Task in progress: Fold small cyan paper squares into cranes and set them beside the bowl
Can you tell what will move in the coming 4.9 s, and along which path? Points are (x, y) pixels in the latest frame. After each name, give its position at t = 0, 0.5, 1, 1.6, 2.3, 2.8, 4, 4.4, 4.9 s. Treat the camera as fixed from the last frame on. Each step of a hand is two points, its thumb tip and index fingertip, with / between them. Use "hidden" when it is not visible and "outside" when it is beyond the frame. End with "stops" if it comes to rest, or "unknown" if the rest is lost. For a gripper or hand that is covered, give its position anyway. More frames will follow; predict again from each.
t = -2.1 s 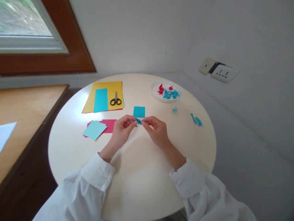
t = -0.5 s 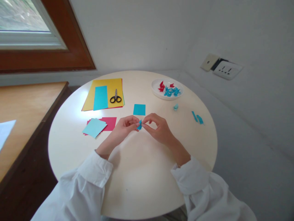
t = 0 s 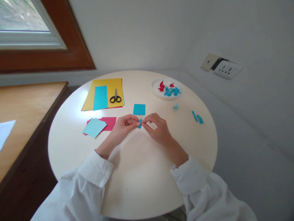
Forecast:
small cyan paper crane: (140, 124) (139, 123) (138, 122) (137, 119) (137, 120) (139, 117) (137, 119) (135, 118) (142, 115)
left hand: (142, 124)/(140, 122) (141, 122)/(138, 120) (141, 122)/(137, 119) (140, 120)/(132, 118) (137, 118)/(137, 120) (140, 119)/(140, 118) (133, 116)/(133, 118) (130, 113)/(130, 116) (132, 115)/(133, 115)
right hand: (144, 123)/(143, 125) (143, 123)/(142, 124) (142, 122)/(142, 125) (137, 123)/(137, 122) (139, 123)/(140, 125) (140, 120)/(139, 122) (144, 121)/(141, 124) (143, 121)/(141, 122) (147, 117)/(146, 121)

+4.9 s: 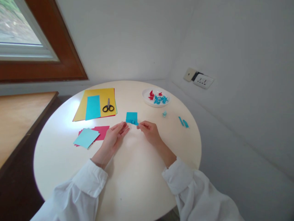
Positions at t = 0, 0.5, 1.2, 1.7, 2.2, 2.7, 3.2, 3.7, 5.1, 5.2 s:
small cyan paper crane: (134, 123) (174, 109) (167, 114) stops
cyan paper square: (132, 117) (132, 117) (132, 117) (130, 117) (132, 122) (127, 130) (131, 127) (130, 128) (138, 130) (138, 130)
left hand: (124, 123)/(125, 124) (123, 124)/(123, 124) (123, 123)/(122, 124) (117, 120)/(117, 124) (124, 122)/(123, 124) (129, 125)/(127, 127) (129, 125)/(127, 125) (128, 125)/(126, 124) (135, 150)/(138, 139) (135, 149)/(138, 139)
right hand: (139, 125)/(138, 128) (181, 113)/(177, 115) (174, 115)/(174, 117) (131, 122)/(132, 111) (132, 124)/(132, 117) (126, 131)/(125, 122) (136, 123)/(137, 113) (140, 129)/(136, 127) (144, 133)/(145, 136) (144, 132)/(144, 136)

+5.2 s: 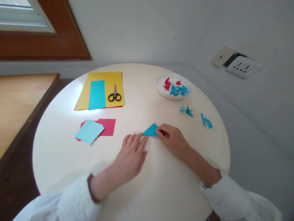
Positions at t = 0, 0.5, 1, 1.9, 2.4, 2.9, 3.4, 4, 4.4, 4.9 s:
left hand: (145, 151)/(149, 138) (146, 149)/(149, 136) (152, 154)/(155, 139) (158, 159)/(159, 142) (158, 158)/(159, 144) (158, 159)/(160, 143) (159, 160)/(159, 144) (159, 160)/(159, 144) (158, 159)/(159, 144) (157, 151)/(153, 136)
right hand: (157, 131)/(157, 135) (155, 129)/(155, 132) (156, 128)/(155, 131) (155, 128)/(154, 131) stops

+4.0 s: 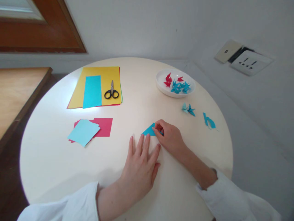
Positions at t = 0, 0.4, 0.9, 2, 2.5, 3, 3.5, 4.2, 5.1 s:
left hand: (158, 162)/(159, 145) (157, 162)/(159, 145) (157, 153)/(153, 137) (152, 150)/(151, 137) (147, 149)/(147, 138) (147, 149)/(148, 137) (146, 140)/(148, 134) (148, 139)/(148, 137) (147, 135)/(147, 135)
right hand: (155, 128)/(154, 129) (155, 128)/(154, 129) (155, 128)/(154, 129) (159, 143)/(151, 137) (156, 143)/(151, 137) (166, 143)/(161, 134) (156, 142)/(152, 138) (153, 140)/(150, 136) (152, 138)/(150, 133)

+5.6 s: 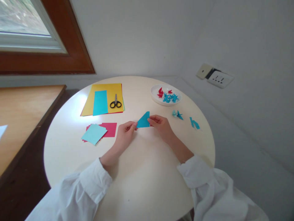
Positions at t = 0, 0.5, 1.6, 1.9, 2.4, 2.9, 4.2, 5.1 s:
cyan paper square: (144, 121) (138, 130) (141, 121) (141, 126) (142, 128) (140, 125) (143, 130) (143, 131)
left hand: (138, 123)/(139, 130) (136, 122)/(136, 126) (137, 124)/(135, 123) (136, 123)/(135, 124) (137, 124)/(136, 125) (136, 123)/(135, 122) (140, 126)/(140, 124) (139, 127)/(138, 128)
right hand: (147, 120)/(147, 120) (140, 126)/(138, 126) (146, 123)/(145, 122) (145, 123)/(145, 123) (143, 124)/(145, 124) (143, 126)/(144, 124) (143, 127)/(141, 125) (145, 129)/(142, 130)

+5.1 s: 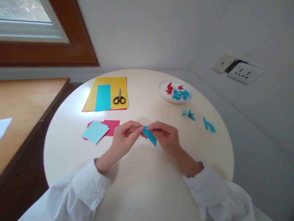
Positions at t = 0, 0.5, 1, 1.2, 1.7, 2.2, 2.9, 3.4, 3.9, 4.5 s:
right hand: (151, 130)/(148, 131) (149, 130)/(149, 124) (148, 128)/(149, 126) (148, 127)/(148, 125) (149, 127)/(151, 127) (149, 127)/(151, 124) (147, 127)/(150, 127) stops

